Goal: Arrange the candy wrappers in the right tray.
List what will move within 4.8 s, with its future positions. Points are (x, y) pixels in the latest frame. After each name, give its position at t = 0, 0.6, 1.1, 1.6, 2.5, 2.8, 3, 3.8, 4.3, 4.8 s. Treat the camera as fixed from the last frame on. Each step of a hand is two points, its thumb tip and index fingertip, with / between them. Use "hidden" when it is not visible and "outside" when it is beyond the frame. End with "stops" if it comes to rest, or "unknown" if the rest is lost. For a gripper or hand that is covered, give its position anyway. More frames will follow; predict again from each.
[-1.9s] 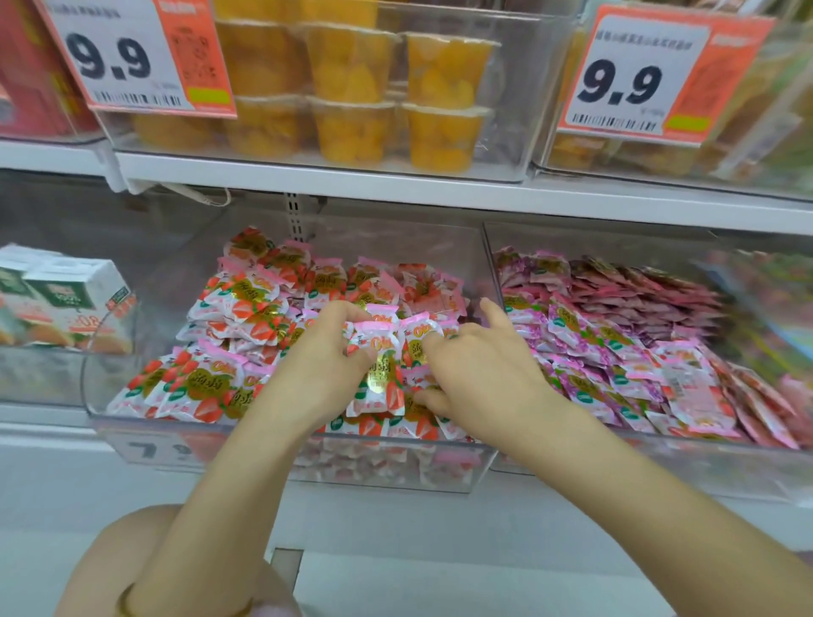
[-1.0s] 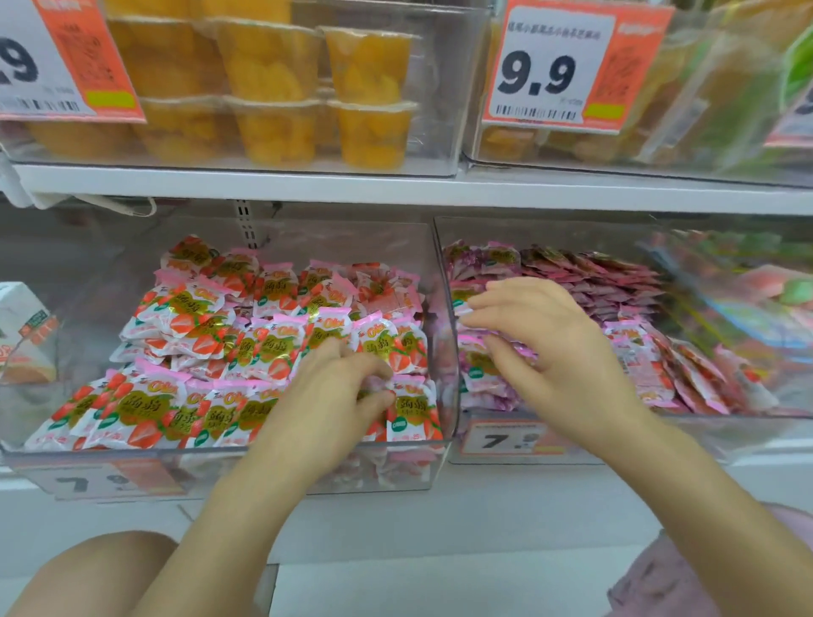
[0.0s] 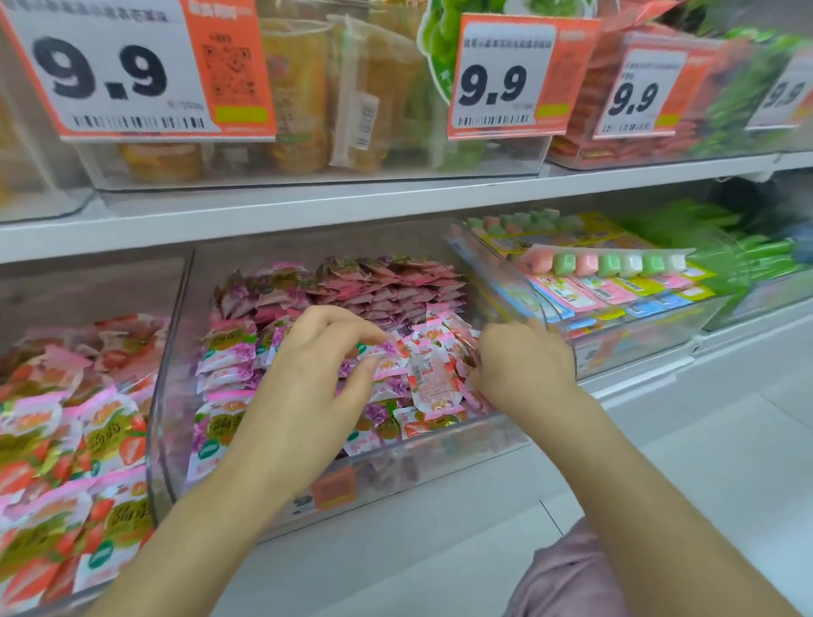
pair of strawberry jelly packets: (467, 346) (344, 347) (209, 374) outside hidden hidden hidden hidden hidden hidden
strawberry jelly packet: (433, 375) (433, 375) (433, 375) (433, 375) (433, 375) (433, 375) (435, 375) (435, 324) (433, 334) (357, 309)
left hand: (379, 358)/(399, 343) (324, 334)/(326, 306) (155, 361)/(147, 355) outside (201, 376)/(221, 359) (342, 358)/(372, 347) (358, 350)/(390, 342) (359, 356)/(387, 348) (359, 361)/(386, 356) (380, 332)/(377, 304)
right hand: (468, 357)/(487, 347) (378, 336)/(360, 326) (225, 349)/(213, 337) outside (374, 355)/(351, 341) (473, 352)/(483, 342) (420, 398)/(471, 378) (437, 334)/(453, 339) (438, 348)/(458, 344) (383, 329)/(392, 323)

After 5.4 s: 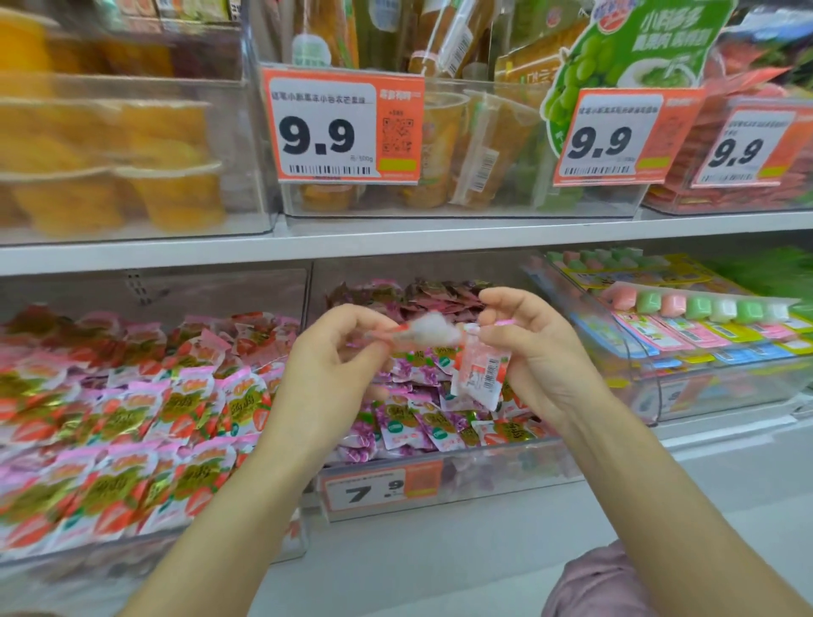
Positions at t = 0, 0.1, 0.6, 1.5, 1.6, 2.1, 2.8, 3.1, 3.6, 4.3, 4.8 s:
strawberry jelly packet: (417, 333) (415, 363) (424, 376) (309, 362) (212, 383) (113, 491) hidden hidden hidden hidden hidden
strawberry jelly packet: (480, 366) (476, 367) (453, 349) (384, 374) (304, 384) (204, 472) (209, 483) hidden hidden hidden hidden
pair of strawberry jelly packets: hidden hidden hidden hidden hidden hidden hidden hidden (507, 382) (526, 357) (508, 371)
left hand: (385, 338)/(400, 327) (389, 345)/(405, 340) (433, 362)/(436, 328) (348, 350)/(320, 248) (276, 357)/(233, 253) (41, 406)/(38, 354) (115, 399)/(124, 351) (301, 378)/(334, 334) (439, 377)/(465, 352) (445, 382)/(470, 363) (445, 381)/(470, 363)
right hand: (474, 337)/(478, 300) (470, 338)/(469, 299) (437, 329)/(448, 317) (357, 337)/(351, 313) (273, 351)/(277, 322) (172, 433)/(178, 427) (172, 416)/(165, 409) (426, 366)/(400, 360) (500, 369)/(506, 324) (518, 348)/(520, 334) (499, 379)/(505, 331)

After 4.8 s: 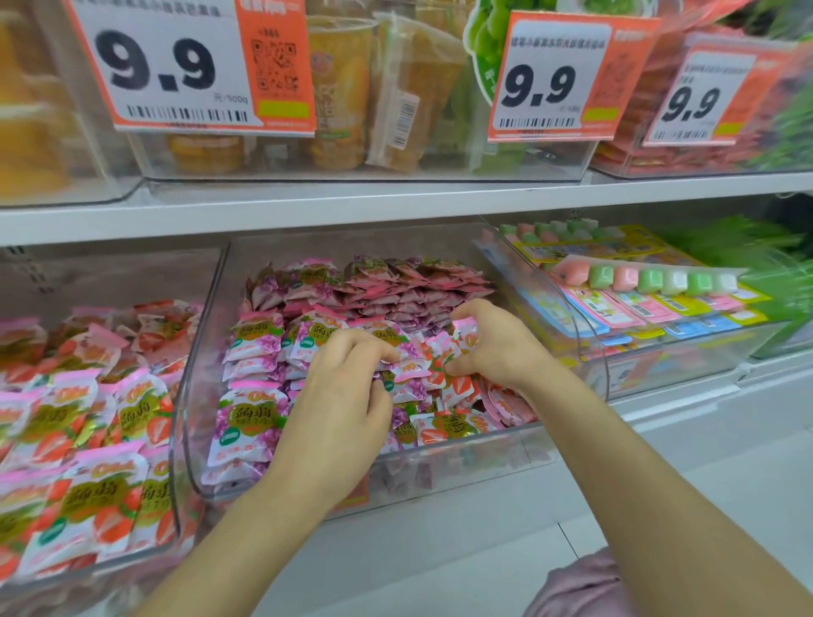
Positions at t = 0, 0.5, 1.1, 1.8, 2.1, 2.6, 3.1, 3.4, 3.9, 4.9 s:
pair of strawberry jelly packets: (455, 356) (475, 352) (366, 348) (5, 401) outside hidden hidden hidden hidden hidden
strawberry jelly packet: hidden hidden hidden hidden hidden hidden hidden hidden (435, 397) (308, 323)
strawberry jelly packet: hidden hidden hidden hidden hidden hidden hidden hidden (473, 390) (423, 376)
left hand: (375, 375)/(403, 352) (373, 376)/(402, 355) (373, 370)/(337, 296) outside outside (83, 372)/(105, 311) (325, 348)/(347, 328) (326, 353)/(341, 329) (322, 346)/(345, 321) (313, 338)/(310, 309)
right hand: (443, 365)/(452, 312) (468, 319)/(486, 283) (347, 307)/(361, 296) outside outside/(9, 374) (244, 344)/(211, 344) (428, 379)/(431, 326) (427, 391)/(419, 326) (443, 375)/(433, 348) (393, 297)/(384, 303)

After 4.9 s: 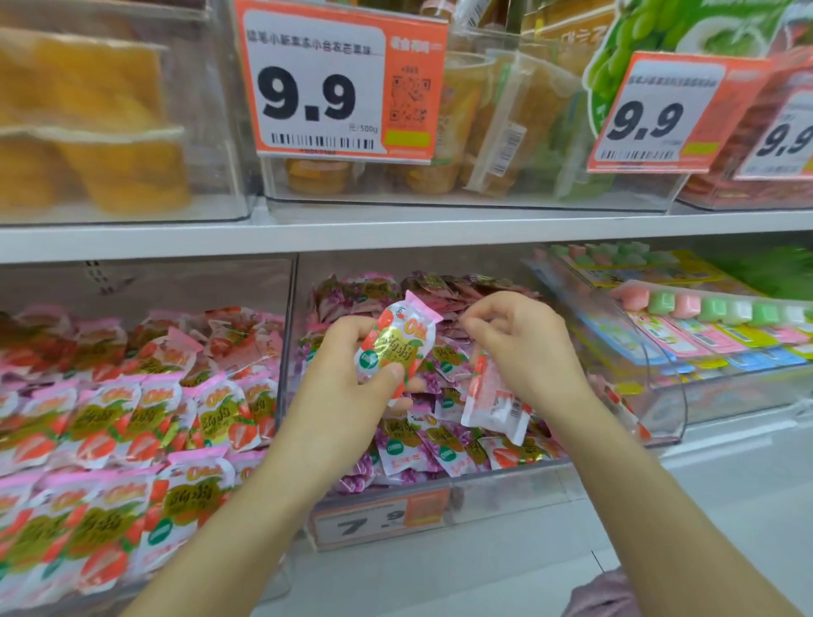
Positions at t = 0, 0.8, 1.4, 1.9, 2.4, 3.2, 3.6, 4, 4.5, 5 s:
strawberry jelly packet: (398, 341) (394, 341) (395, 339) (357, 354) (180, 413) hidden hidden hidden hidden hidden
strawberry jelly packet: (497, 397) (472, 408) (487, 364) (395, 364) (234, 412) hidden hidden hidden hidden hidden
strawberry jelly packet: hidden hidden hidden hidden hidden hidden (516, 380) (479, 361) (514, 357) (433, 322)
left hand: (400, 355)/(402, 328) (399, 352)/(404, 321) (396, 351)/(403, 322) (341, 348)/(375, 337) outside/(1, 313) (441, 347)/(466, 324) (443, 368)/(442, 367) (451, 371)/(463, 344) (508, 361)/(506, 332) (431, 326)/(431, 323)
right hand: (467, 317)/(458, 322) (485, 373)/(472, 354) (482, 361)/(488, 343) (393, 317)/(387, 328) (179, 382)/(180, 342) (486, 397)/(483, 362) (497, 356)/(493, 361) (487, 357)/(505, 367) (529, 327)/(527, 338) (501, 377)/(511, 360)

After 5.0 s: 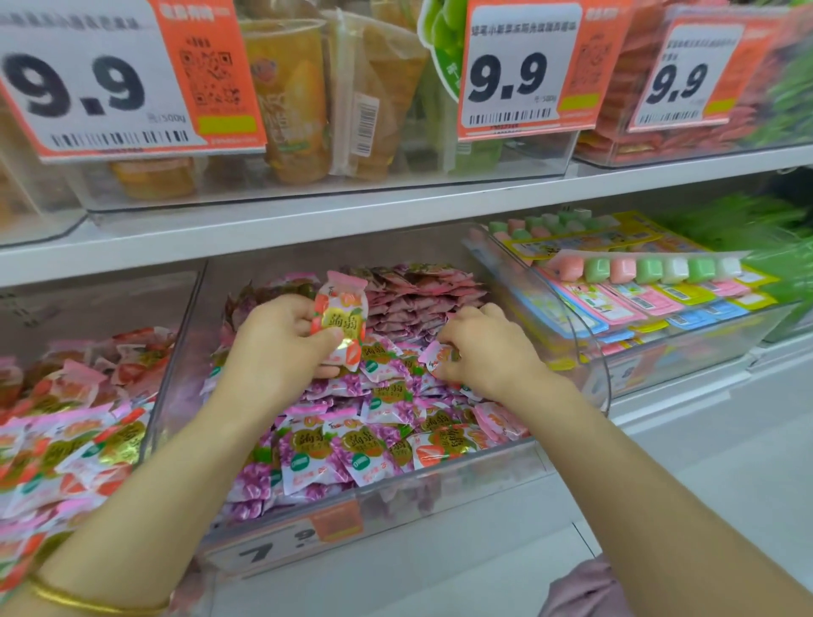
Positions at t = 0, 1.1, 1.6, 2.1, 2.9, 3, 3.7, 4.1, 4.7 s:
strawberry jelly packet: (340, 321) (19, 432) (28, 518) hidden hidden hidden hidden hidden hidden
strawberry jelly packet: (440, 360) (98, 417) (115, 517) hidden hidden hidden hidden hidden hidden
pair of strawberry jelly packets: hidden hidden hidden hidden hidden (499, 388) (312, 392) (160, 412) outside
left hand: (340, 325)/(339, 322) outside outside (163, 391)/(171, 356) (392, 365)/(420, 341) (391, 366)/(419, 342) (320, 377)/(303, 342) (9, 385)/outside outside
right hand: (434, 368)/(447, 348) (19, 388)/(44, 377) (16, 472)/(45, 437) (362, 373)/(319, 373) (498, 366)/(505, 364) (503, 345)/(503, 340) (331, 326)/(331, 371) (142, 339)/(162, 374) outside

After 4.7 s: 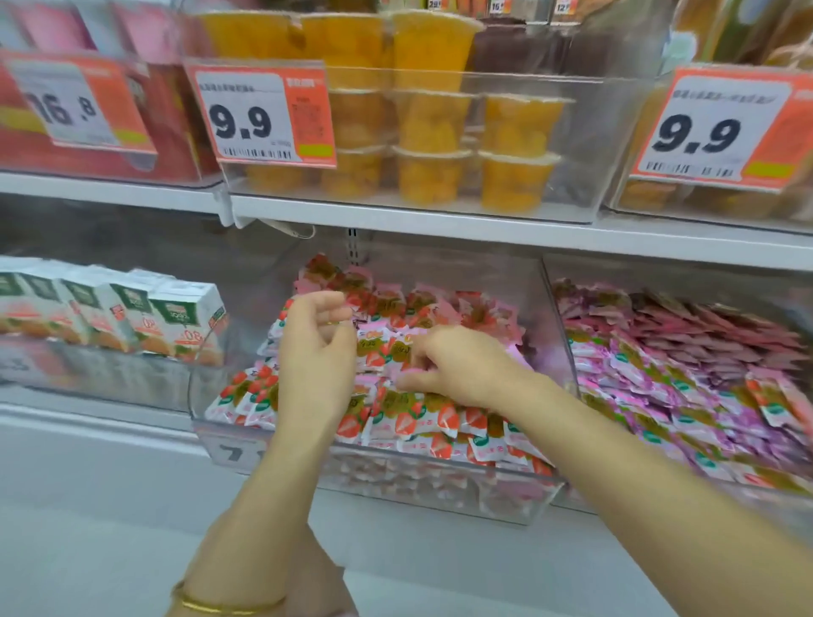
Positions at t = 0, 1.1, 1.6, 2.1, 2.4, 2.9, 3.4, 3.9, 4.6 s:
strawberry jelly packet: (730, 477) (730, 477) (775, 428) (715, 381) (699, 376) (680, 367) (680, 371) (557, 330) (366, 349)
strawberry jelly packet: hidden hidden hidden outside outside (743, 439) outside (624, 351) hidden
left hand: (344, 320)/(346, 290) (714, 399)/(752, 381) outside (763, 388)/(729, 376) (743, 386)/(721, 365) (730, 382)/(714, 345) (714, 381)/(715, 350) (582, 340)/(607, 315) (304, 328)/(310, 295)
right hand: (392, 380)/(428, 374) (780, 461)/(764, 439) outside outside outside/(798, 392) (736, 420)/(735, 395) (805, 376)/(804, 380) (602, 320)/(604, 319) (350, 383)/(380, 344)

